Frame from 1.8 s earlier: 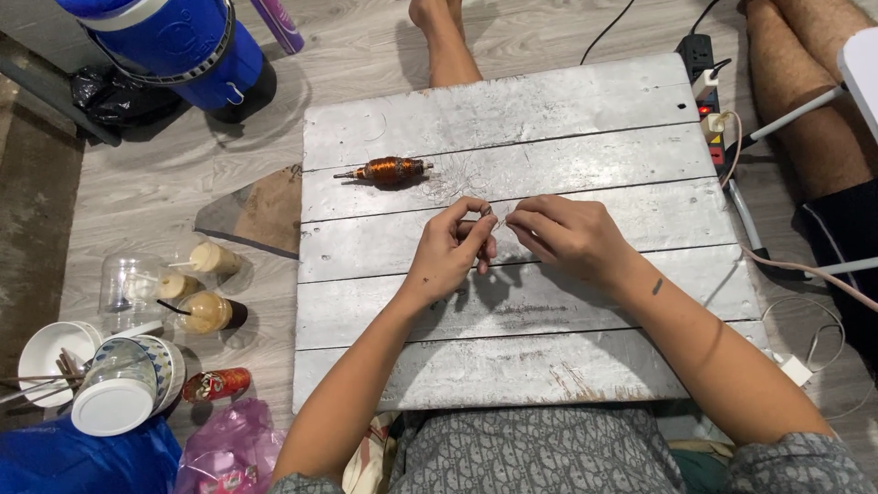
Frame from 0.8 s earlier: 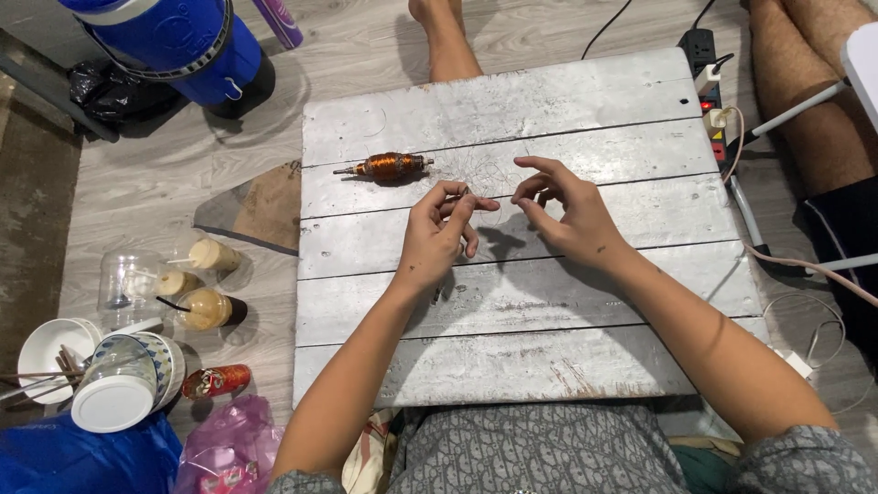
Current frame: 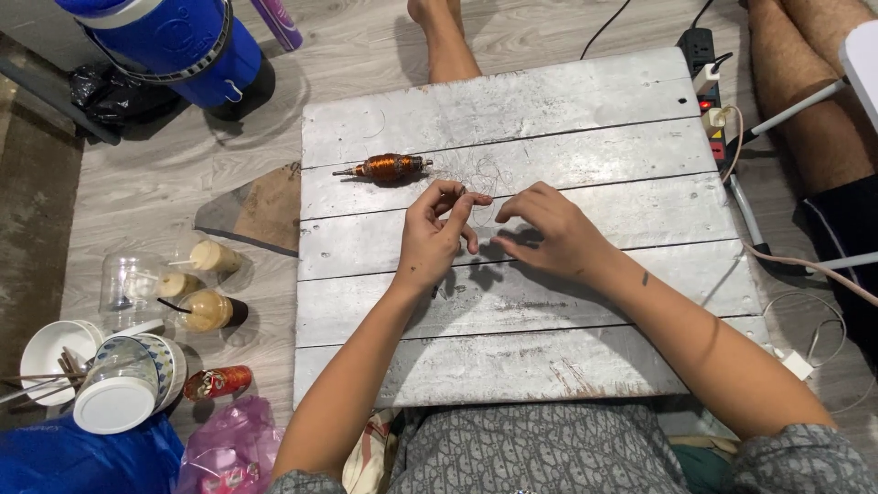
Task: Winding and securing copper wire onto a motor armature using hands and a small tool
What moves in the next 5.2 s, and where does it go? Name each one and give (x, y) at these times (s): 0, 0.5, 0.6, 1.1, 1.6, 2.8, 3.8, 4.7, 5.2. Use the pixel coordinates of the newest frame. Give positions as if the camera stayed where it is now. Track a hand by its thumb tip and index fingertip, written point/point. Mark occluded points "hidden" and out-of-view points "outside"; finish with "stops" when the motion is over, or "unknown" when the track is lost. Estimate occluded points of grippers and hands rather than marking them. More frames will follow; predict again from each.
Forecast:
thin metal rod with copper winding: (454, 217) (464, 222) (464, 224) (466, 224) (470, 226) (477, 227) (394, 221) (498, 226) (493, 219)
fine copper wire strand: (486, 178) (497, 198) (499, 202) (498, 210) (499, 216) (495, 210) (456, 178) (505, 169) hidden
left hand: (469, 194)/(469, 201) (487, 205)/(487, 209) (487, 208)/(491, 207) (490, 211)/(491, 211) (493, 216)/(493, 217) (500, 222)/(499, 221) (388, 165)/(391, 168) (503, 179)/(501, 188) (514, 220)/(511, 216)
right hand: (500, 238)/(502, 219) (508, 206)/(502, 191) (509, 205)/(504, 197) (511, 208)/(507, 202) (512, 214)/(510, 206) (506, 220)/(495, 206) (515, 217)/(501, 173) (510, 232)/(494, 232) (528, 206)/(504, 164)

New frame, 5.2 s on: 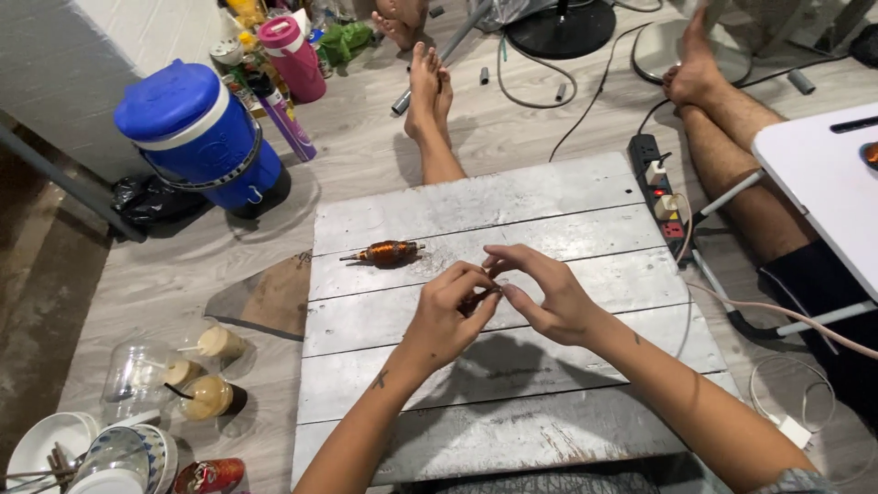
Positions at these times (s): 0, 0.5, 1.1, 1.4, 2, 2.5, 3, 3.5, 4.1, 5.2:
thin metal rod with copper winding: (477, 295) (468, 293) (445, 286) (441, 286) (444, 294) (448, 297) (450, 302) (446, 301) (442, 297) (451, 307)
left hand: (496, 296)/(493, 292) (482, 292)/(485, 288) (464, 280)/(469, 282) (462, 281)/(466, 284) (465, 289)/(469, 294) (467, 296)/(466, 295) (472, 300)/(472, 300) (472, 293)/(471, 293) (464, 293)/(465, 292) (473, 308)/(476, 302)
right hand: (507, 283)/(484, 249) (491, 299)/(478, 278) (493, 293)/(489, 288) (489, 294)/(486, 290) (479, 303)/(477, 294) (485, 297)/(484, 294) (486, 295)/(477, 280) (487, 294)/(481, 291) (495, 289)/(494, 287) (492, 301)/(489, 305)

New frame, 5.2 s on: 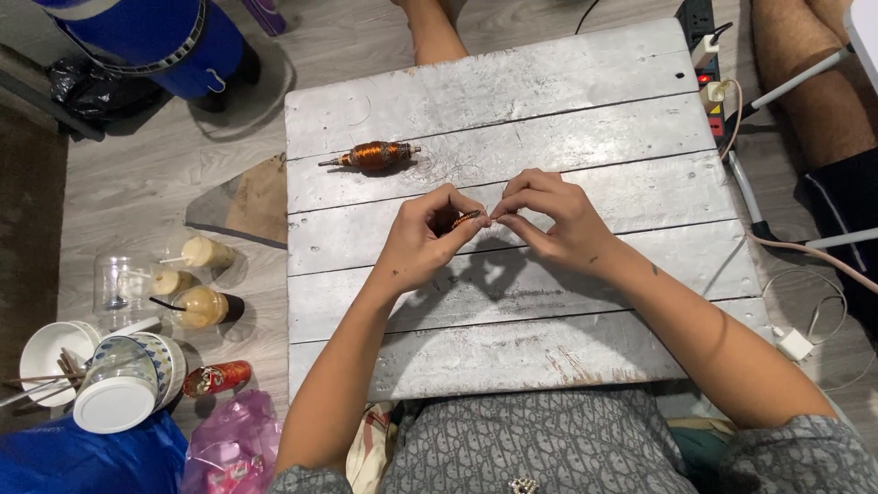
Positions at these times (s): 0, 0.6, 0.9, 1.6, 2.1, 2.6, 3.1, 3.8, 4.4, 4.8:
fine copper wire strand: (490, 220) (495, 223) (491, 215) (496, 200) (492, 209) (493, 210) (495, 214) (489, 218) (487, 210) (494, 209)
right hand: (501, 215)/(498, 219) (501, 225)/(498, 226) (496, 236)/(494, 239) (516, 201)/(510, 195) (504, 212)/(505, 208) (504, 215)/(504, 213) (502, 218)/(508, 221) (498, 219)/(502, 218) (497, 209)/(488, 205) (499, 205)/(497, 199)

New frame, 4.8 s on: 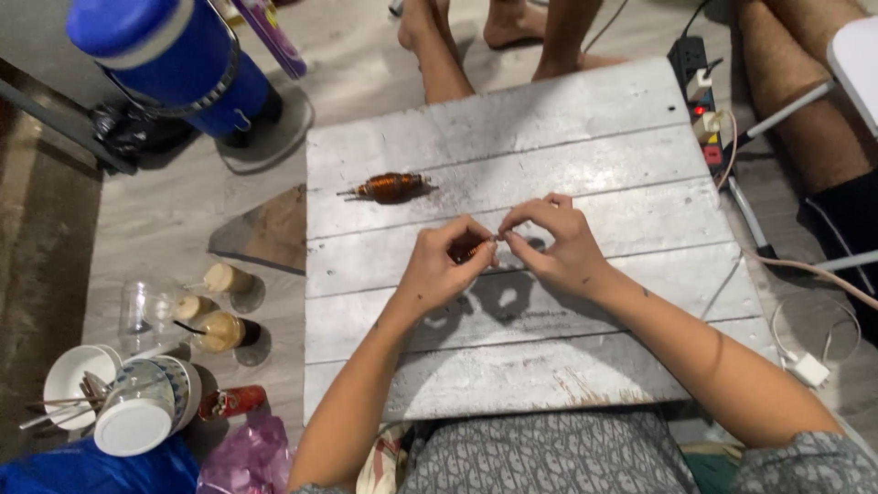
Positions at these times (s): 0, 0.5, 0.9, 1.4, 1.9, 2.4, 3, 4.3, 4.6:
right hand: (503, 235)/(501, 228) (506, 230)/(500, 231) (502, 237)/(496, 239) (501, 243)/(498, 240) (503, 244)/(493, 245) (502, 241)/(492, 232) (502, 248)/(498, 229) (511, 234)/(501, 217) (513, 234)/(501, 223)

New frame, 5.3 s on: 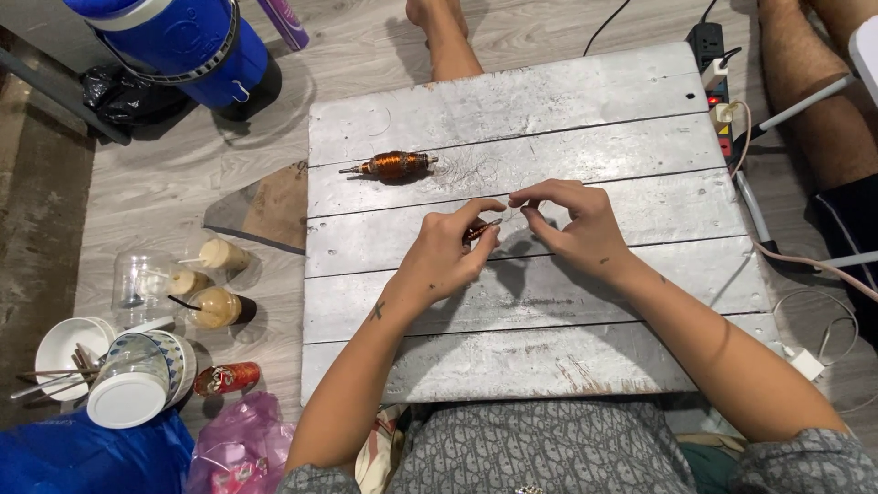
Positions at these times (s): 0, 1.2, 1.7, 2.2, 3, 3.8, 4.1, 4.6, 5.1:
thin metal rod with copper winding: (475, 233) (474, 238) (475, 236) (474, 232) (467, 246) (495, 196) (504, 185) (536, 116) (531, 107)
left hand: (491, 233)/(504, 211) (490, 236)/(495, 172) (489, 238)/(499, 172) (486, 231)/(499, 172) (495, 247)/(514, 186) (489, 220)/(421, 135) (484, 209)/(414, 143) (480, 217)/(429, 149) (484, 197)/(499, 188)
right hand: (524, 211)/(509, 197) (524, 220)/(510, 215) (517, 223)/(501, 210) (525, 217)/(502, 216) (508, 245)/(497, 241) (544, 182)/(539, 180) (562, 167)/(560, 165) (595, 144)/(596, 132) (592, 142)/(598, 128)

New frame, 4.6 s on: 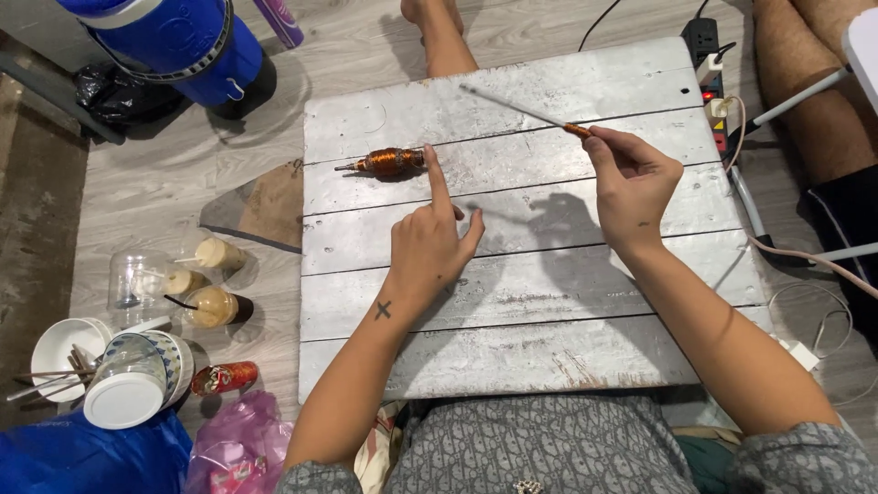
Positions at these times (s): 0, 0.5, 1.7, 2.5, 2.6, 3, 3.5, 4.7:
thin metal rod with copper winding: (531, 113) (526, 104) (445, 190) (442, 195) (439, 197) (454, 222) (452, 208) (465, 232)
fine copper wire strand: hidden hidden hidden (472, 190) (474, 188) (484, 209) (480, 197) (463, 171)
left hand: (476, 215)/(424, 147) (479, 195)/(494, 186) (475, 179)/(478, 166) (453, 192)/(463, 185) (456, 190)/(464, 185) (475, 222)/(474, 225) (471, 204)/(471, 212) (477, 234)/(475, 231)
right hand: (590, 141)/(590, 128) (587, 139)/(592, 124) (487, 177)/(483, 171) (485, 196)/(478, 195) (484, 196)/(477, 196) (485, 201)/(484, 201) (488, 208)/(484, 206) (506, 227)/(499, 220)

